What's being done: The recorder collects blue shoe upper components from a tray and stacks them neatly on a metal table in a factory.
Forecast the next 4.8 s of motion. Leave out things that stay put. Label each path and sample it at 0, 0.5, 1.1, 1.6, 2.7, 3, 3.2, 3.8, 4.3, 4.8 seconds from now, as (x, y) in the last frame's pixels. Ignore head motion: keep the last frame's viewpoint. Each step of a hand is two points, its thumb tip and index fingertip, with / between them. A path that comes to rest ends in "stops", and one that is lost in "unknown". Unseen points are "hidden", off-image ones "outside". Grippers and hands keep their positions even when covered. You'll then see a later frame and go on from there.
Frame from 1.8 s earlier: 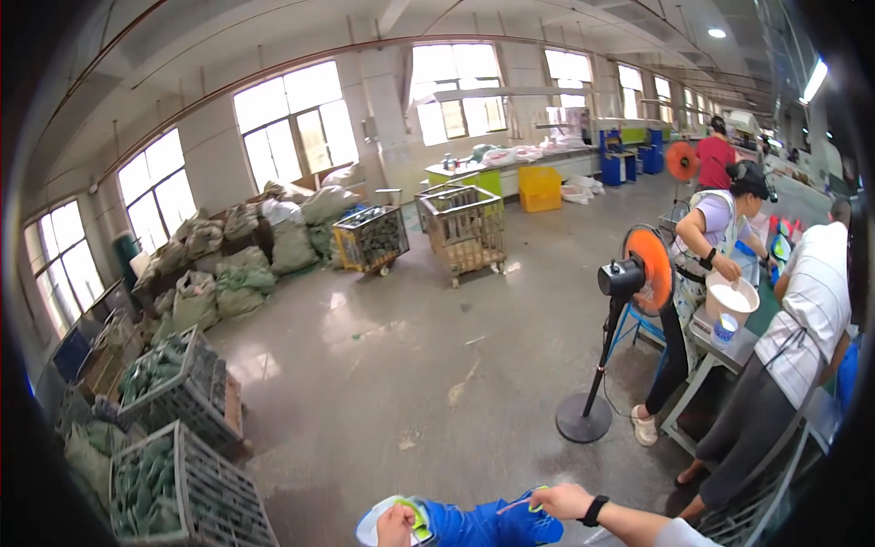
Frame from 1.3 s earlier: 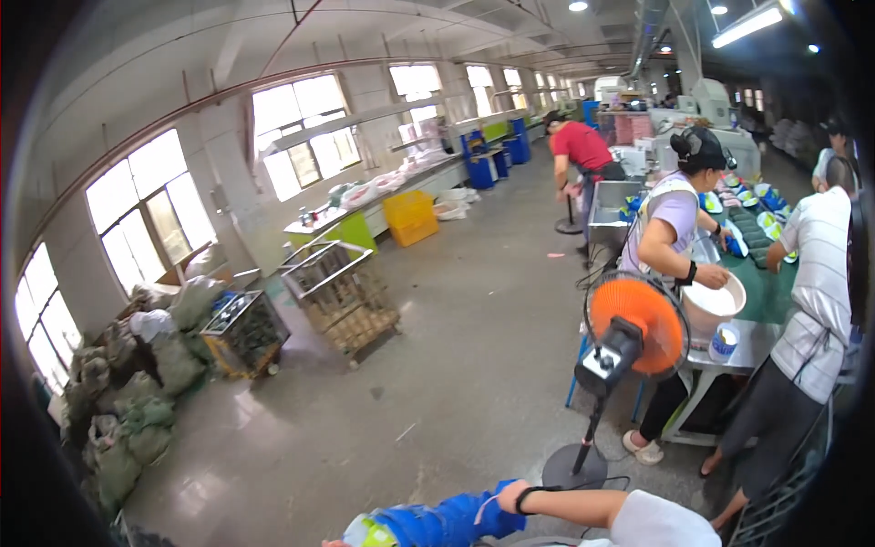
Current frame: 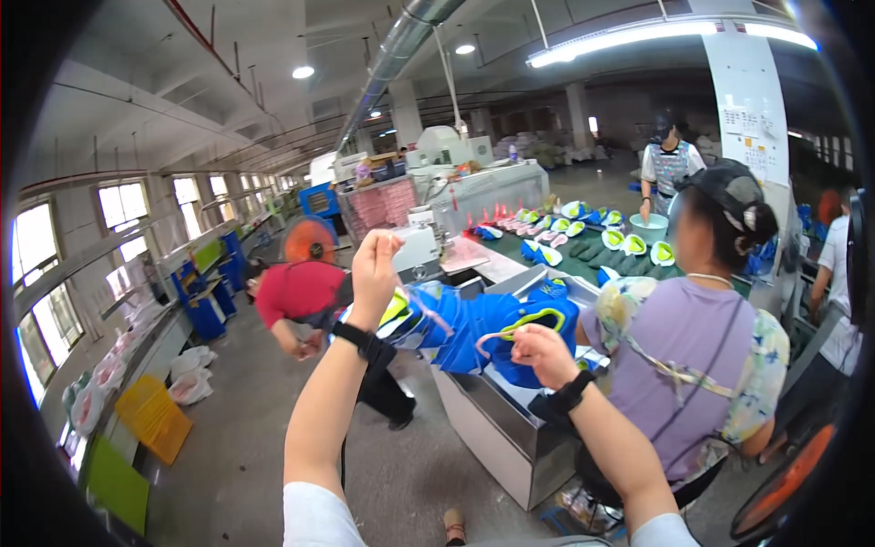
stack of blue shoe uppers: (472, 328) (515, 363) (515, 358) (502, 337) stops
pink tie string: (489, 339) (531, 357) (552, 304) hidden hidden hidden hidden hidden hidden hidden
left hand: (388, 238)/(399, 249) (489, 275)/(490, 270) (539, 375)/(549, 365) unknown
right hand: (520, 334)/(517, 341) (552, 350)/(552, 352) (560, 371)/(556, 361) unknown

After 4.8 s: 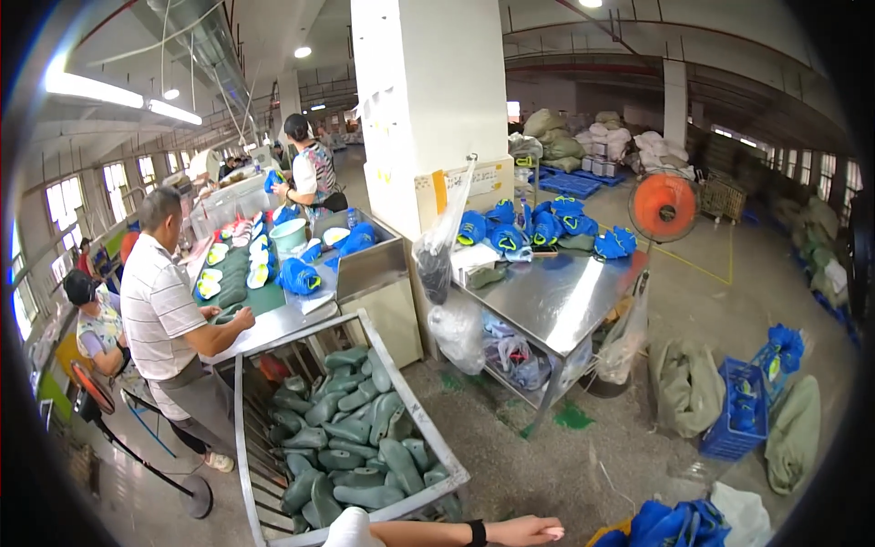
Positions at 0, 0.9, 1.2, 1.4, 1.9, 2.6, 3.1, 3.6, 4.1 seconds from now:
stack of blue shoe uppers: hidden hidden hidden (648, 232) (588, 264) (577, 273) (583, 274) (580, 281) (580, 273)
stack of blue shoe uppers: hidden hidden hidden (625, 277) (555, 277) (558, 273) (555, 283) (543, 284) (553, 274)
left hand: (554, 541)/(554, 536) (610, 400)/(605, 401) (604, 356)/(598, 348) (576, 336)/(571, 336) (577, 316)/(566, 314) (572, 314)/(560, 302) (572, 306)/(554, 296) (550, 312)/(536, 301) (559, 270)/(555, 262)

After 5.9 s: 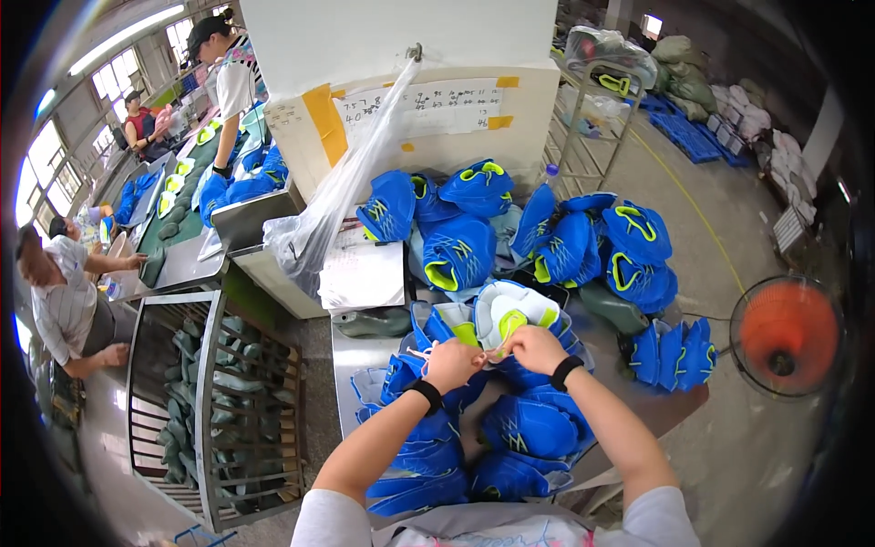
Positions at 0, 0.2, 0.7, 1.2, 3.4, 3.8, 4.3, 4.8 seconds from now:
stack of blue shoe uppers: (530, 413) (530, 413) (530, 413) (530, 413) (544, 412) (575, 404) (561, 397) (545, 397)
pink tie string: (492, 356) (486, 359) (484, 349) (533, 329) (418, 330) (449, 487) (473, 479) (473, 479)
left hand: (482, 359)/(474, 362) (481, 361)/(472, 363) (483, 356)/(472, 362) (456, 325)/(459, 340) (495, 495)/(490, 462) (459, 465)/(453, 465) (524, 322)/(504, 285) (552, 365)/(523, 357)
right hand: (508, 350)/(505, 347) (496, 363)/(496, 357) (494, 356)/(497, 354) (572, 285)/(566, 295) (543, 480)/(559, 459) (584, 472)/(592, 453) (562, 473)/(588, 454) (572, 450)/(573, 424)

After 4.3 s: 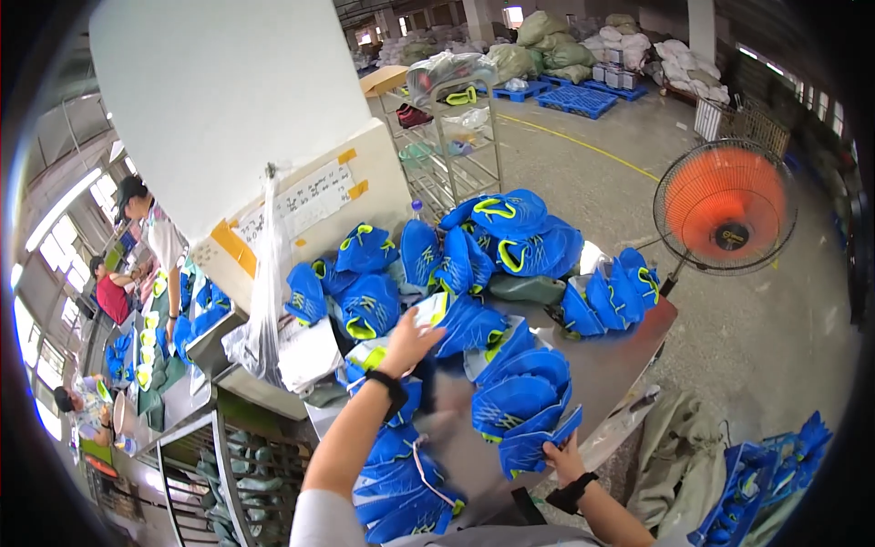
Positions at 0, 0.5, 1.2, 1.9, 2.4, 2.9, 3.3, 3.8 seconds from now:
stack of blue shoe uppers: (517, 383) (506, 390) (541, 337) (169, 522) (168, 431) (177, 320) (208, 292) (230, 304)
left hand: (442, 333)/(418, 311) (493, 359)/(468, 364) (482, 400)/(474, 378) (163, 529)/(160, 526) (154, 439)/(149, 436) (159, 318)/(158, 318) (188, 279)/(188, 281) (208, 289)/(210, 291)
right hand: (547, 447)/(575, 422) (547, 424)/(549, 402) (619, 477)/(649, 405) outside/(139, 509) (168, 448)/(167, 407) (176, 324)/(193, 303) (197, 281)/(217, 272) (221, 304)/(235, 290)

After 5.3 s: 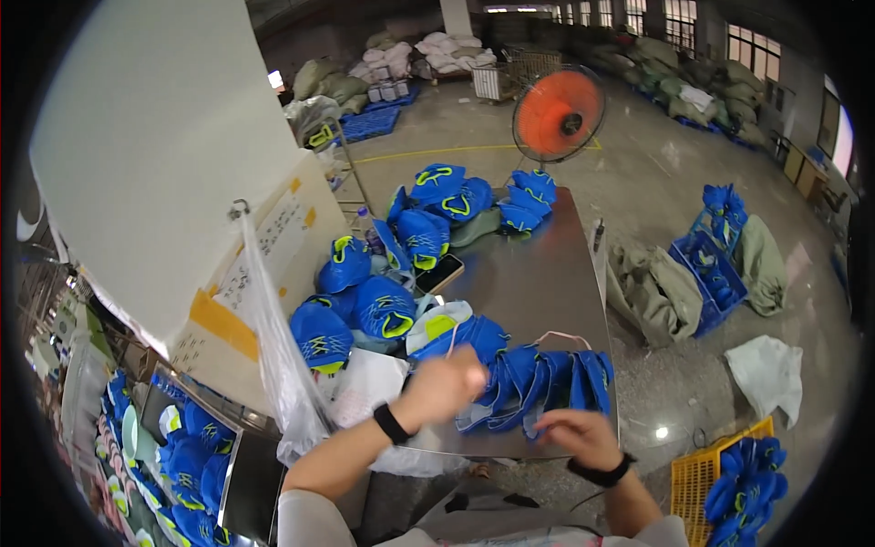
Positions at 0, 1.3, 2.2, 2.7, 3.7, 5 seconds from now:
stack of blue shoe uppers: (513, 376) (476, 416) outside hidden hidden hidden
left hand: (480, 378)/(469, 377) (541, 500)/(533, 496) unknown
right hand: (555, 433)/(545, 414) (564, 342)/(562, 353) outside unknown

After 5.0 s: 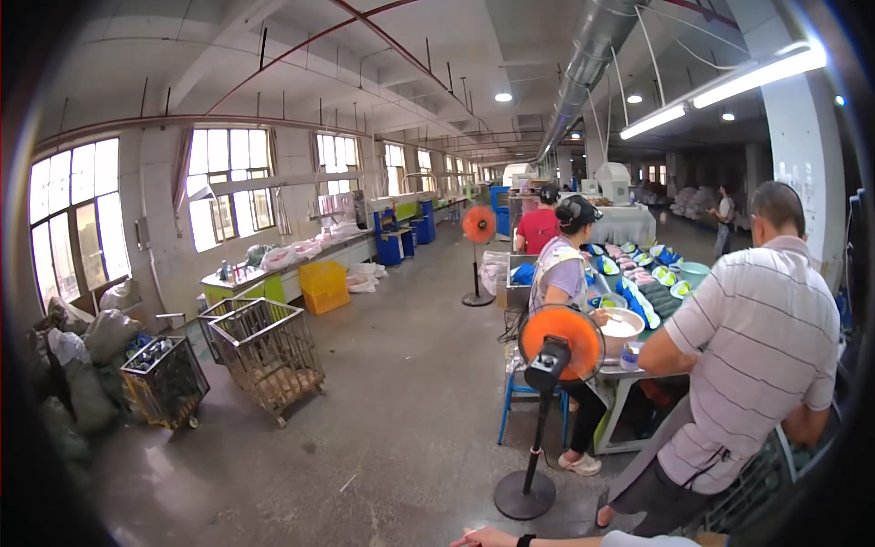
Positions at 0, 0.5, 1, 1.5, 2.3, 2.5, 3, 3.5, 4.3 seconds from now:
stack of blue shoe uppers: hidden (362, 457) (344, 327) (386, 316) (459, 259) (488, 241) (512, 238) (531, 238) (542, 264)
pink tie string: hidden hidden hidden hidden hidden hidden (504, 235) (529, 234) (537, 262)
left hand: outside (320, 442)/(330, 449) (303, 321)/(309, 320) (350, 320)/(356, 322) (452, 257)/(455, 259) (473, 248)/(476, 249) (513, 228)/(514, 231) (540, 231)/(542, 235) (542, 260)/(544, 262)
right hand: (459, 543)/outside (416, 418)/(406, 430) (415, 331)/(403, 327) (411, 321)/(404, 319) (476, 273)/(474, 272) (494, 260)/(489, 260) (518, 240)/(516, 244) (531, 231)/(534, 236) (535, 264)/(537, 267)

